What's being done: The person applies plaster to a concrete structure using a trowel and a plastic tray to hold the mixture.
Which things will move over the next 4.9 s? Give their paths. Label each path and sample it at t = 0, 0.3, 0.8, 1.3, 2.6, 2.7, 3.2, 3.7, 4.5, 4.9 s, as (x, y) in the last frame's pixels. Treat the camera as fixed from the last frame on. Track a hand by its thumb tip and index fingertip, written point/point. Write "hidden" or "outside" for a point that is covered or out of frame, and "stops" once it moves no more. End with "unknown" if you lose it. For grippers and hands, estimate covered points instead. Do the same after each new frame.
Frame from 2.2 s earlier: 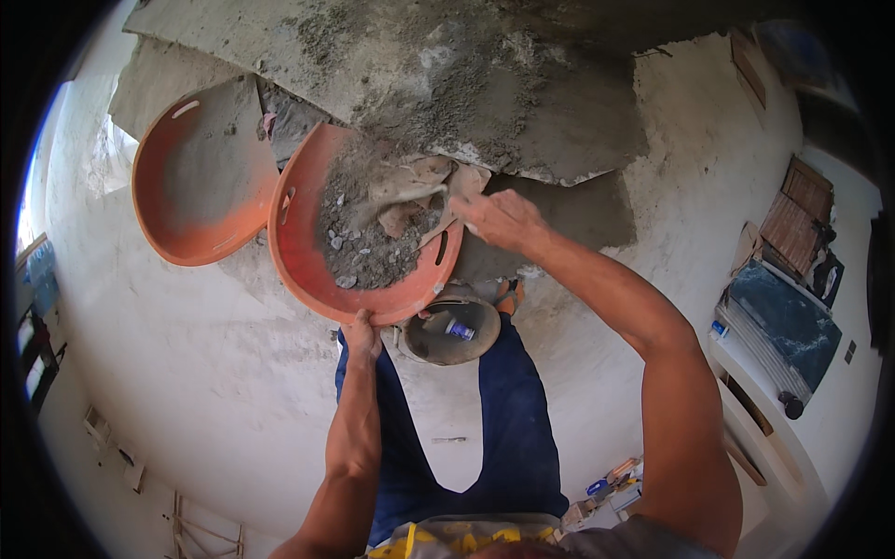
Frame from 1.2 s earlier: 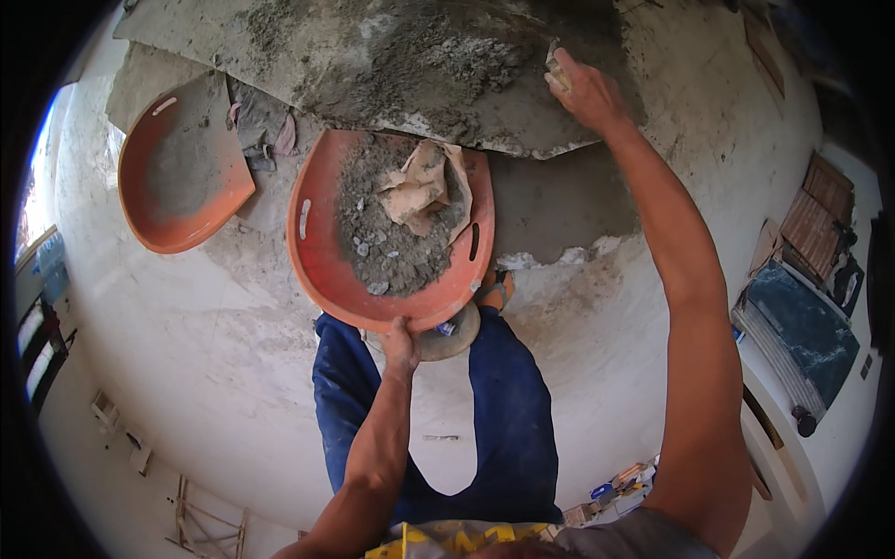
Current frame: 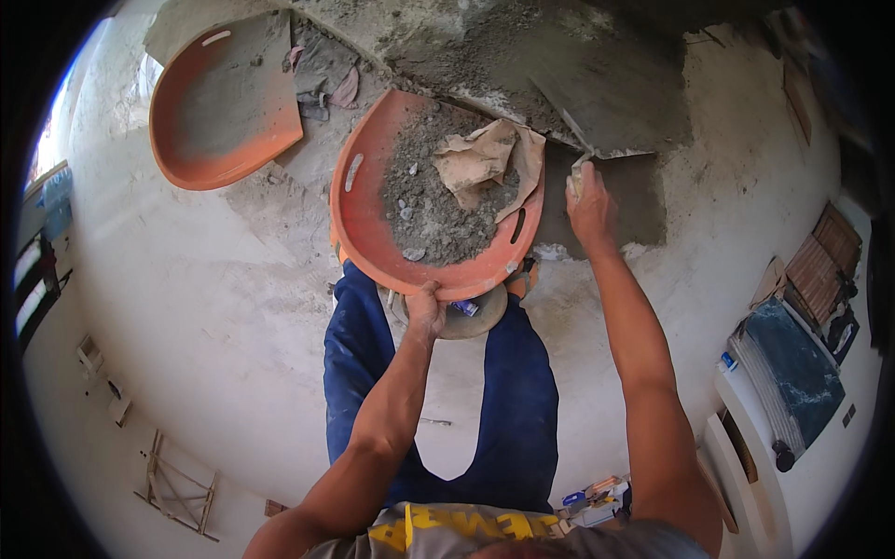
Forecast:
red-orange plastic scoop tray: (436, 198) (421, 204) (286, 186) (250, 196) (268, 247) (273, 255) stops
orange plastic scoop tray coated with grey cement: (227, 101) (227, 101) (227, 101) (227, 101) (227, 101) (227, 101) (220, 166) (196, 265) (179, 295) (157, 306)
metal trowel with wooden handle: (566, 126) (513, 204) (577, 283) (382, 315) (302, 345) (299, 349) (248, 258) (233, 277) (244, 299) (181, 452)
crumpled brown paper: (487, 162) (467, 169) (347, 224) (287, 213) (304, 232) stops
left hand: (433, 277)/(425, 268) (407, 295)/(402, 282) (265, 292)/(265, 268) (226, 280)/(227, 256) (231, 249)/(220, 246) (203, 207)/(201, 203) (183, 231)/(188, 213) (172, 321)/(173, 301) (143, 338)/(148, 318) (120, 341)/(127, 319)
right hand: (568, 182)/(579, 175) (517, 260)/(531, 246) (515, 330)/(534, 324) (333, 343)/(357, 335) (272, 359)/(279, 365) (269, 361)/(276, 367) (233, 306)/(245, 300) (217, 308)/(228, 306) (229, 335)/(242, 332) (175, 447)/(177, 439)

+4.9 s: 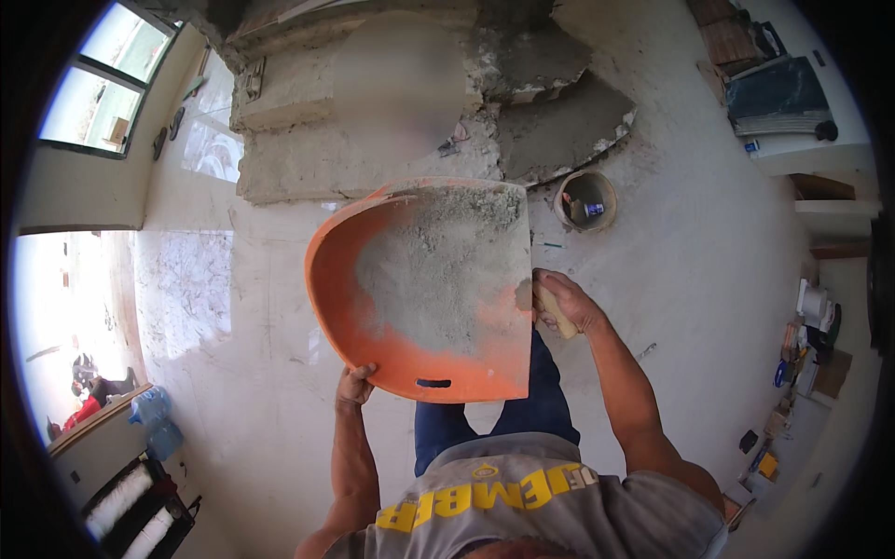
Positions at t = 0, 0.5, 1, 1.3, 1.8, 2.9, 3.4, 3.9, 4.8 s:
orange plastic scoop tray coated with grey cement: (422, 288) (527, 217) (634, 179) (652, 143) (644, 97) (625, 30) (580, 10) (551, 6) (552, 3)
metal trowel with wooden handle: (543, 299) (698, 269) (750, 222) (758, 175) (746, 121) (715, 47) (667, 7) outside (525, 39)
left hand: (373, 365)/(374, 345) (480, 324)/(475, 299) (609, 264)/(600, 246) (640, 211)/(631, 195) (667, 172)/(652, 160) (653, 68)/(645, 69) (609, 36)/(603, 40) (581, 20)/(578, 24) (628, 20)/(624, 21)
right hand: (541, 277)/(531, 297) (701, 256)/(685, 268) (756, 201)/(744, 209) (761, 163)/(754, 174) (746, 109)/(742, 120) (719, 53)/(722, 58) (678, 9)/(682, 12) outside (542, 41)/(533, 39)

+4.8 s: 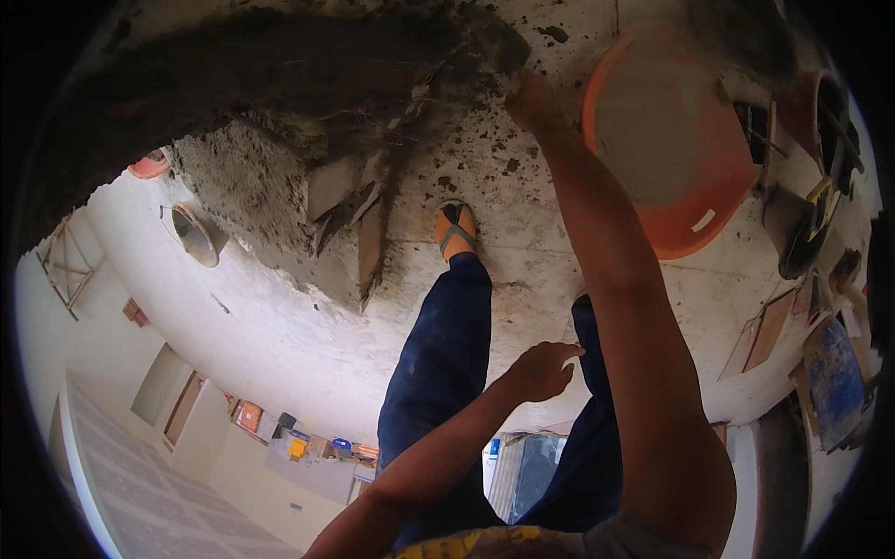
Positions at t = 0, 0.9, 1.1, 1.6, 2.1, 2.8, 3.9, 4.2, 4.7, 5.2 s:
metal trowel with wooden handle: (503, 53) (486, 65) (518, 80) (464, 92) (483, 94) (471, 356) (97, 286) (89, 202) (118, 237) (161, 191)
left hand: (568, 367)/(579, 352) (565, 361)/(573, 347) (566, 375)/(568, 369) (547, 400)/(557, 379) (525, 403)/(530, 382) (382, 427)/(390, 409) (179, 384)/(183, 375) (145, 365)/(151, 360) (94, 255)/(95, 257) (124, 143)/(131, 138)
right hand: (508, 98)/(520, 77) (500, 114)/(511, 91) (517, 140)/(534, 117) (455, 152)/(470, 137) (453, 152)/(479, 133) (462, 398)/(474, 389) (115, 308)/(115, 299) (104, 231)/(104, 218) (122, 265)/(127, 258) (154, 210)/(160, 213)

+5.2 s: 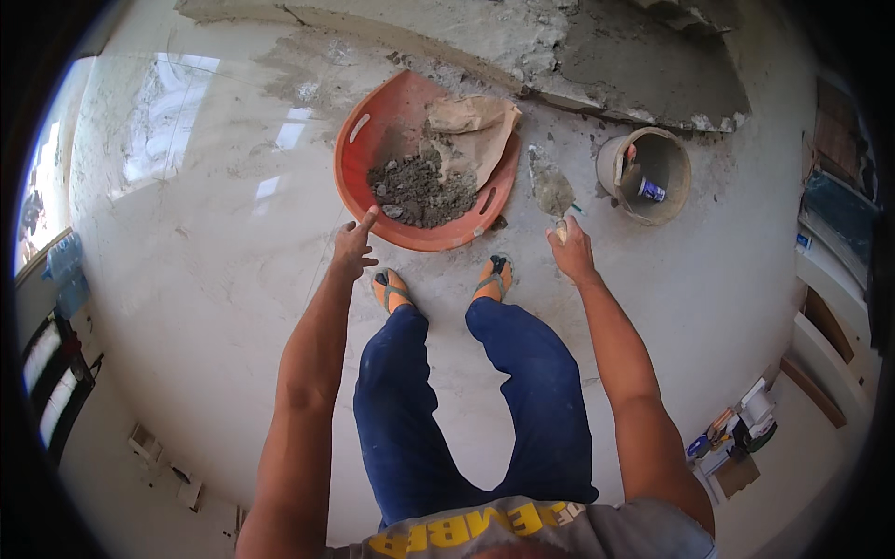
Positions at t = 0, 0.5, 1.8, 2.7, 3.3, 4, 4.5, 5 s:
red-orange plastic scoop tray: (427, 164) (398, 176) (345, 192) (378, 180) stops
metal trowel with wooden handle: (551, 190) (431, 182) (445, 95) (374, 188) (496, 178) (491, 104) (418, 152) (597, 284)
crumpled brown paper: (473, 134) (401, 191) (343, 235) (385, 204) (370, 190) (368, 190) (378, 194) (385, 197)
left hand: (376, 214)/(365, 228) (338, 236)/(334, 213) (276, 242)/(277, 225) (289, 197)/(269, 199) (372, 220)/(373, 208) (372, 223)/(374, 208) (372, 224)/(377, 207) (361, 222)/(368, 211)
right hand: (552, 233)/(566, 228) (453, 203)/(457, 195) (473, 102)/(478, 93) (417, 183)/(414, 172) (526, 198)/(538, 194) (511, 117)/(522, 117) (455, 177)/(456, 164) (573, 292)/(573, 297)

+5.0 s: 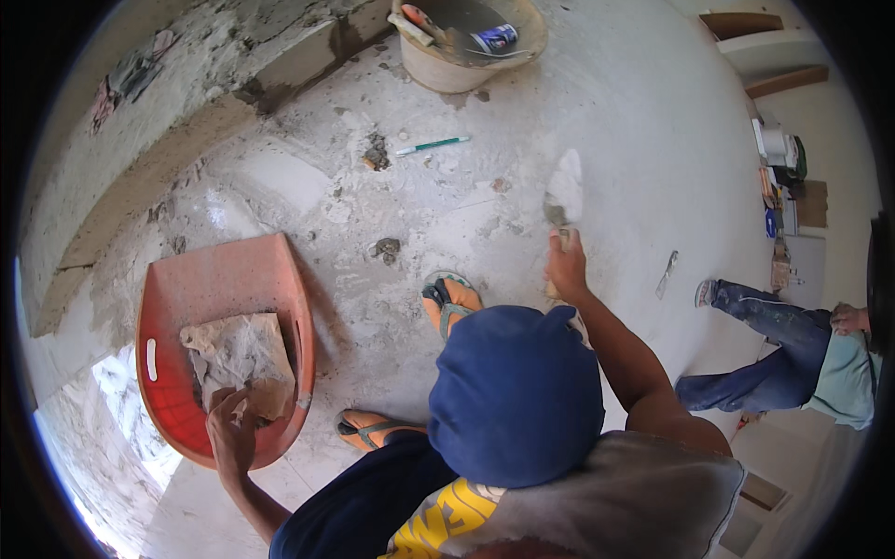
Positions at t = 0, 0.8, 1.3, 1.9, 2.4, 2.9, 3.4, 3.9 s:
metal trowel with wooden handle: (564, 196) (416, 148) (436, 203) (353, 156) (300, 122) (212, 281) (446, 179) (328, 106)
green and white pen: (434, 144) (434, 144) (340, 122) (230, 200) (152, 486) (174, 457) (161, 450) (165, 451)
left hand: (248, 410)/(244, 392) (254, 294)/(257, 282) (353, 124)/(337, 131) (231, 228)/(227, 236) (165, 484)/(170, 482) (179, 453)/(190, 448) stops
right hand: (551, 232)/(557, 236) (413, 198)/(430, 188) (478, 230)/(488, 219) (400, 140)/(408, 131) (340, 108)/(347, 94) (271, 264)/(263, 247) (426, 225)/(440, 222) (283, 144)/(313, 134)

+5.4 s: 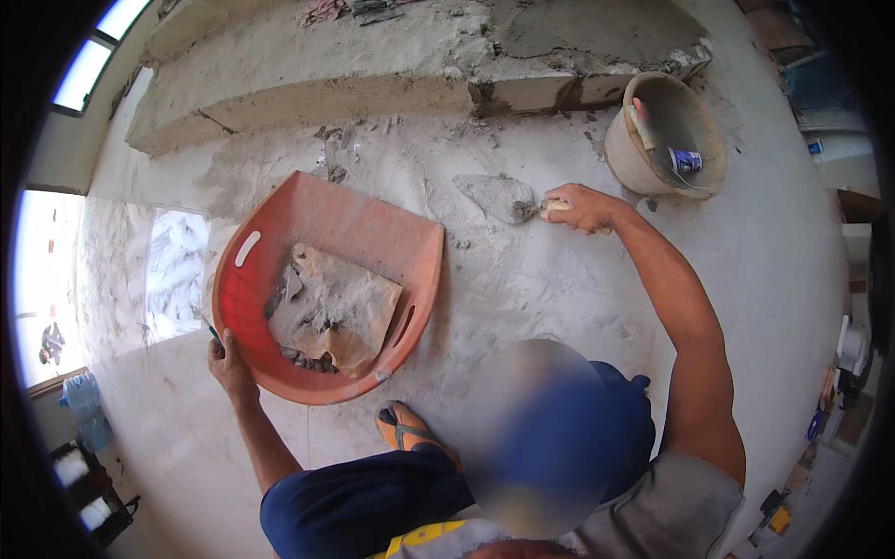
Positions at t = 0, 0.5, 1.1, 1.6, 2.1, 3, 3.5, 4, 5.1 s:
red-orange plastic scoop tray: (330, 289) (320, 290) (291, 330) (309, 307) (312, 300) (317, 297) (322, 299) (322, 294) (337, 312)
metal trowel with wooden handle: (503, 198) (445, 166) (376, 249) (345, 144) (319, 175) (403, 134) (367, 210) (697, 155) (658, 141)
green and white pen: (213, 333) (226, 366) hidden hidden (218, 363) (219, 362) (197, 346) (176, 328) (434, 7)
crumpled brown paper: (336, 309) (329, 310) (301, 353) (320, 326) (324, 316) (328, 314) (333, 315) (333, 309) (351, 330)
left hand: (225, 329)/(235, 340) (250, 360)/(249, 346) (244, 406)/(239, 391) (241, 368)/(242, 357) (239, 353)/(246, 350) (239, 353)/(244, 348) (240, 349)/(251, 346) (188, 332)/(187, 323) (284, 394)/(283, 379)
right hand: (546, 220)/(556, 220) (485, 179)/(497, 173) (400, 263)/(418, 258) (378, 145)/(395, 143) (375, 200)/(375, 179) (429, 140)/(441, 135) (426, 249)/(416, 221) (714, 173)/(725, 157) (431, 67)/(435, 41)

